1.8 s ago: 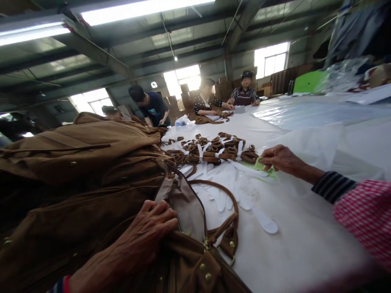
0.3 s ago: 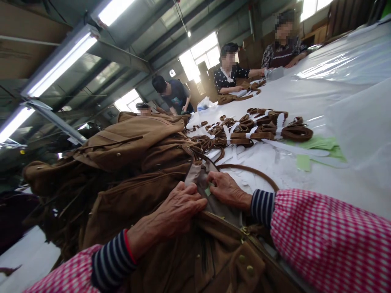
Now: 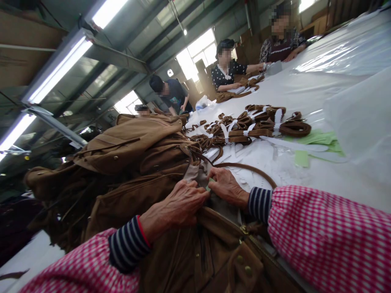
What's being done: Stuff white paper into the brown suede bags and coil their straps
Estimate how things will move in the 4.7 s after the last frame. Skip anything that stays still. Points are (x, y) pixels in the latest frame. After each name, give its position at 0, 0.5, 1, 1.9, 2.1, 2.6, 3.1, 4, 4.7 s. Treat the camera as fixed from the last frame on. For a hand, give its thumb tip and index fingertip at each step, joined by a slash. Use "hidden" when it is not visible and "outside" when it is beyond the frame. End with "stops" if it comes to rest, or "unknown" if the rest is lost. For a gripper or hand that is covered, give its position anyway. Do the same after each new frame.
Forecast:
brown suede bag: (208, 248) (209, 247) (208, 249) (209, 244) (208, 245) (206, 251) (206, 257) (209, 247) (214, 217)
left hand: (193, 218)/(204, 203) (193, 216)/(210, 202) (198, 215)/(207, 207) (199, 204)/(201, 205) (202, 202)/(198, 205) (203, 205)/(197, 209) (196, 215)/(204, 211) (193, 195)/(195, 204) (198, 192)/(200, 192)
right hand: (212, 184)/(209, 181) (211, 185)/(207, 181) (210, 186)/(207, 182) (209, 191)/(205, 189) (205, 199)/(206, 199) (206, 206)/(206, 208) (219, 205)/(210, 203) (205, 192)/(205, 192) (202, 191)/(199, 189)

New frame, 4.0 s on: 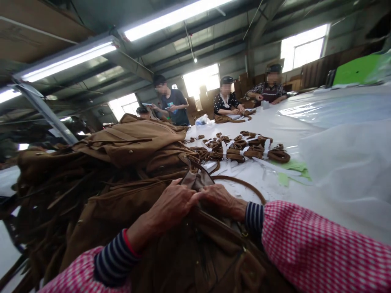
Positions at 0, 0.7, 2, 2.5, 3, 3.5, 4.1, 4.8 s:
brown suede bag: (205, 248) (209, 222) (209, 233) (210, 234) (210, 237) (216, 246) (213, 243) (213, 249)
left hand: (199, 195)/(196, 206) (196, 197)/(197, 198) (198, 195)/(200, 199) (198, 195)/(199, 198) (199, 196)/(200, 199) (200, 196)/(200, 199) (199, 195)/(200, 199) (196, 196)/(197, 200)
right hand: (203, 198)/(203, 199) (201, 197)/(198, 195) (269, 144)/(271, 146) (279, 162)/(273, 160) (286, 192)/(293, 199) (339, 224)/(349, 224) (300, 198)/(309, 204) (260, 202)/(258, 203)

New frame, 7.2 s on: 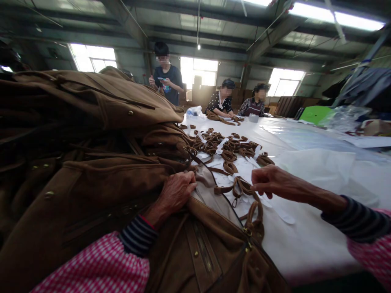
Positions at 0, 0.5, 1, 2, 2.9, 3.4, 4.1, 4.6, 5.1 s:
brown suede bag: (208, 244) (204, 243) (207, 244) (207, 246) (211, 253) (211, 254) (207, 250) (203, 244) (203, 243)
coiled brown strap with metal clasp: (242, 187) (232, 187) (242, 193) (248, 188) (243, 190) (238, 195) (231, 196) (236, 189) (230, 192)
right hand: (252, 188)/(260, 191) (231, 188)/(230, 191) (244, 204)/(243, 204) (228, 199)/(229, 201) (256, 219)/(265, 219) (238, 204)/(244, 204) (223, 197)/(222, 198) (216, 196)/(224, 202) (213, 196)/(217, 199)

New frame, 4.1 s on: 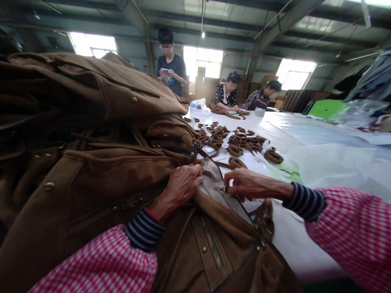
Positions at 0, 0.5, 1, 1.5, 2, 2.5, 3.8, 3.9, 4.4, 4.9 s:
brown suede bag: (214, 244) (209, 238) (210, 238) (210, 236) (214, 233) (212, 233) (208, 234) (208, 236) (208, 234) (206, 232)
coiled brown strap with metal clasp: (239, 191) (244, 185) (238, 187) (231, 184) (228, 185) (246, 188) (224, 184) stops
left hand: (200, 177)/(199, 180) (198, 176)/(198, 181) (200, 176)/(198, 182) (194, 184)/(203, 182) (209, 177)/(211, 174) (217, 182)/(217, 187) (210, 184)/(211, 187) (211, 182)/(211, 184) (209, 165)/(204, 169) (212, 175)/(210, 182)
right hand: (231, 192)/(229, 193) (223, 191)/(231, 197) (220, 190)/(223, 193) (214, 187)/(218, 190) (218, 175)/(215, 179) (210, 172)/(210, 178) (207, 170)/(209, 171) (205, 170)/(208, 169) (203, 180)/(205, 182) (212, 173)/(210, 177)

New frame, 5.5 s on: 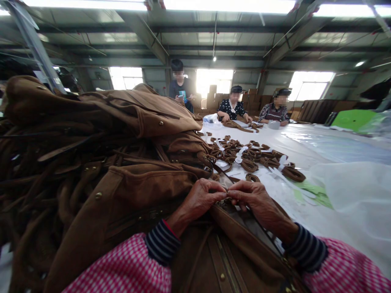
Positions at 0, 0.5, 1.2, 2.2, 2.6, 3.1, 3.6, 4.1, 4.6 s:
brown suede bag: (226, 254) (226, 256) (223, 242) (237, 249) (233, 259) (244, 252) (249, 247) (259, 237) (239, 225)
coiled brown strap with metal clasp: (241, 203) (240, 205) (241, 203) (265, 209) (263, 208) (278, 201) (274, 185) (226, 179) hidden
left hand: (228, 196)/(230, 199) (230, 196)/(231, 200) (229, 193)/(228, 199) (226, 195)/(235, 198) (217, 216)/(225, 225) (223, 207)/(229, 217) (228, 192)/(235, 203) (228, 174)/(240, 187) (233, 186)/(243, 177)
right hand: (228, 193)/(228, 196) (227, 195)/(228, 198) (229, 190)/(228, 192) (250, 188)/(247, 189) (261, 194)/(252, 191) (271, 185)/(266, 187) (277, 174)/(272, 179) (230, 203)/(231, 205) (235, 208)/(232, 210)

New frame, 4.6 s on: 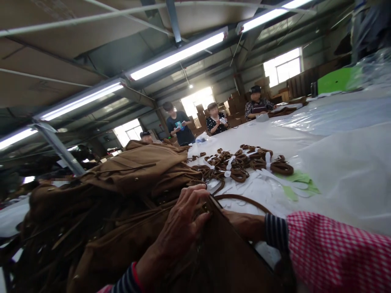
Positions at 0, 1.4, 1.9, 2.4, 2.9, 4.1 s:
brown suede bag: (214, 256) (207, 217) (212, 244) (222, 261) (235, 286) (226, 287)
left hand: (207, 216)/(212, 204) (198, 174)/(200, 185) (182, 175)/(185, 183) (186, 173)/(189, 180) (214, 193)/(209, 177) outside
right hand: (215, 237)/(216, 239) (204, 183)/(201, 184) (208, 184)/(205, 189) (249, 228)/(248, 232) (283, 235)/(271, 239) (268, 236)/(261, 242)

